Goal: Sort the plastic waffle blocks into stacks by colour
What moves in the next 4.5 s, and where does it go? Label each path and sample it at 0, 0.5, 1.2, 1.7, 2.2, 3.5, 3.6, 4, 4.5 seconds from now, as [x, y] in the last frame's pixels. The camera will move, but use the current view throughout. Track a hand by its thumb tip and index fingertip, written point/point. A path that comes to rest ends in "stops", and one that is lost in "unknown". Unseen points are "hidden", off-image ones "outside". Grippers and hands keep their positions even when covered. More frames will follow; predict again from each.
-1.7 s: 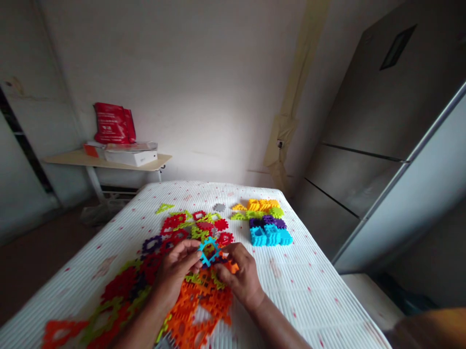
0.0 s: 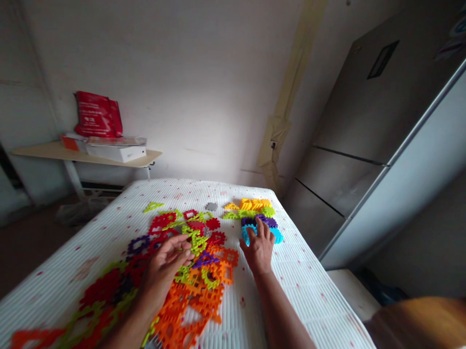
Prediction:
pile of mixed-colour waffle blocks: [173, 276] [173, 276] [173, 276] [173, 276] [156, 288] [165, 268] stops
left hand: [190, 247]/[185, 238] [190, 248]/[185, 239] [185, 243]/[181, 235] [152, 308]/[165, 281] outside/[136, 311] [81, 293]/[73, 272] [81, 290]/[73, 273] [102, 287]/[100, 272] [109, 290]/[117, 277]
right hand: [245, 237]/[247, 229] [245, 235]/[247, 234] [245, 234]/[249, 233] [240, 235]/[244, 227] outside/[186, 299] [212, 264]/[216, 246] [213, 263]/[218, 245] [213, 267]/[213, 247] [219, 257]/[215, 247]

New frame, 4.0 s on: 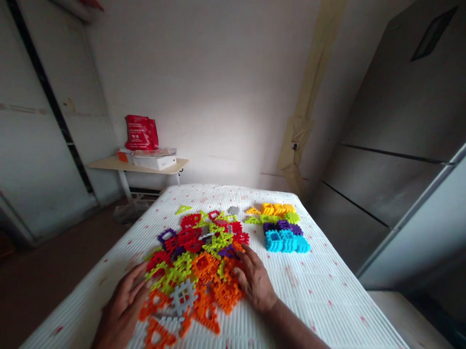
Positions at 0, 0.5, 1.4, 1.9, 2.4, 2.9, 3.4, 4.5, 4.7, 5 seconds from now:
lime green triangle block: hidden hidden [225, 240] [227, 241] [227, 240] [205, 240] [199, 242] [221, 248] [227, 236] [249, 216]
left hand: [147, 277]/[146, 264] [153, 280]/[158, 270] [218, 237]/[227, 239] [219, 242]/[223, 246] [218, 242]/[223, 244] [201, 240]/[204, 239] [196, 243]/[197, 234] [210, 254]/[215, 253] [219, 237]/[222, 240] [240, 216]/[240, 220]
right hand: [237, 270]/[236, 250] [243, 261]/[239, 251] [244, 255]/[238, 253] [247, 253]/[241, 255] [248, 253]/[242, 256] [248, 254]/[242, 256] [217, 254]/[214, 254] [234, 253]/[231, 253] [247, 255]/[244, 257] [271, 271]/[268, 277]

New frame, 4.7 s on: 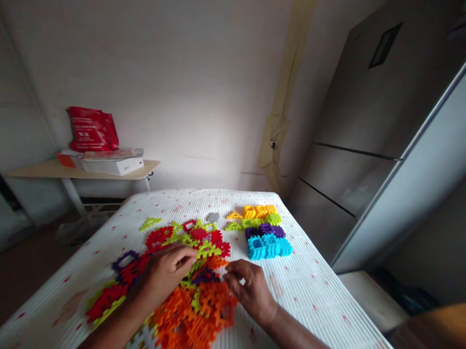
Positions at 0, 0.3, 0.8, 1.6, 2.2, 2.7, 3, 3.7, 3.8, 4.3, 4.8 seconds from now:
lime green triangle block: [203, 254] [229, 224] [234, 225] stops
lime green triangle block: [150, 223] [150, 223] [150, 223] [150, 223] [150, 223] [152, 222] [153, 221] [157, 212] [160, 208] [198, 226] [211, 255]
left hand: [193, 257]/[197, 260] [220, 226]/[220, 230] [228, 228]/[226, 224] [230, 231]/[227, 227] [233, 229]/[231, 225] [202, 202]/[200, 200] [153, 221]/[150, 216] [161, 215]/[159, 215] [167, 211]/[165, 213] [192, 234]/[192, 229] [205, 255]/[206, 246]
right hand: [228, 275]/[224, 277] [255, 287]/[252, 294] [254, 284]/[252, 293] [254, 286]/[252, 296] [253, 285]/[251, 296] [253, 287]/[251, 296] [251, 286]/[251, 296] [251, 283]/[250, 294] [251, 283]/[251, 295] [249, 283]/[247, 290] [219, 262]/[217, 261]

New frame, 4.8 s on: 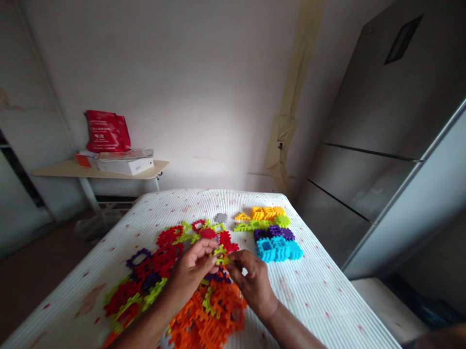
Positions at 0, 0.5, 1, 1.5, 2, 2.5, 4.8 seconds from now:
lime green triangle block: [222, 257] [237, 250] [243, 225] stops
left hand: [217, 256]/[217, 247] [223, 250]/[228, 254] [240, 227]/[238, 222] [240, 233]/[239, 228] [239, 235]/[238, 229] unknown
right hand: [230, 264]/[227, 262] [255, 269]/[252, 261] [262, 280]/[260, 292] stops

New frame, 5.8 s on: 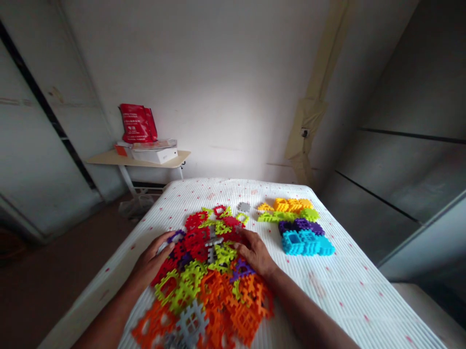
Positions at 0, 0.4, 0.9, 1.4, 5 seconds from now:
red solid square waffle block: [232, 222] [232, 222] [232, 222] [230, 222] [332, 264]
left hand: [172, 243]/[174, 233] [173, 241]/[175, 234] [166, 237]/[168, 234] [164, 237]/[167, 235] unknown
right hand: [236, 243]/[237, 230] [222, 257]/[222, 245] [238, 241]/[235, 234] [228, 224]/[234, 221] [333, 273]/[335, 266]

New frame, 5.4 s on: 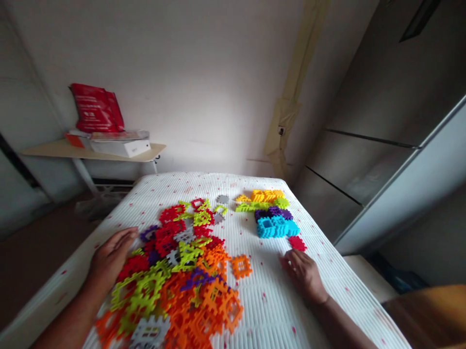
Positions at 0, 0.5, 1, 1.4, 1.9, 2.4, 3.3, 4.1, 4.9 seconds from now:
lime green waffle block: hidden [201, 219] [200, 218] [204, 220] [203, 217] [194, 216] [187, 229] [240, 206] [240, 206]
left hand: [137, 234]/[138, 230] [135, 233]/[138, 230] [153, 243]/[161, 232] [153, 246]/[165, 238] [169, 233]/[171, 229] [191, 215]/[190, 214] [183, 223]/[182, 217] [181, 219]/[179, 218] [180, 220]/[178, 218]
right hand: [284, 257]/[284, 263] [219, 231]/[213, 227] [206, 224]/[204, 223] [212, 218]/[208, 219] [211, 216]/[207, 215] [192, 230]/[190, 233] [182, 246]/[189, 217] [238, 207]/[245, 202] [238, 208]/[245, 206]

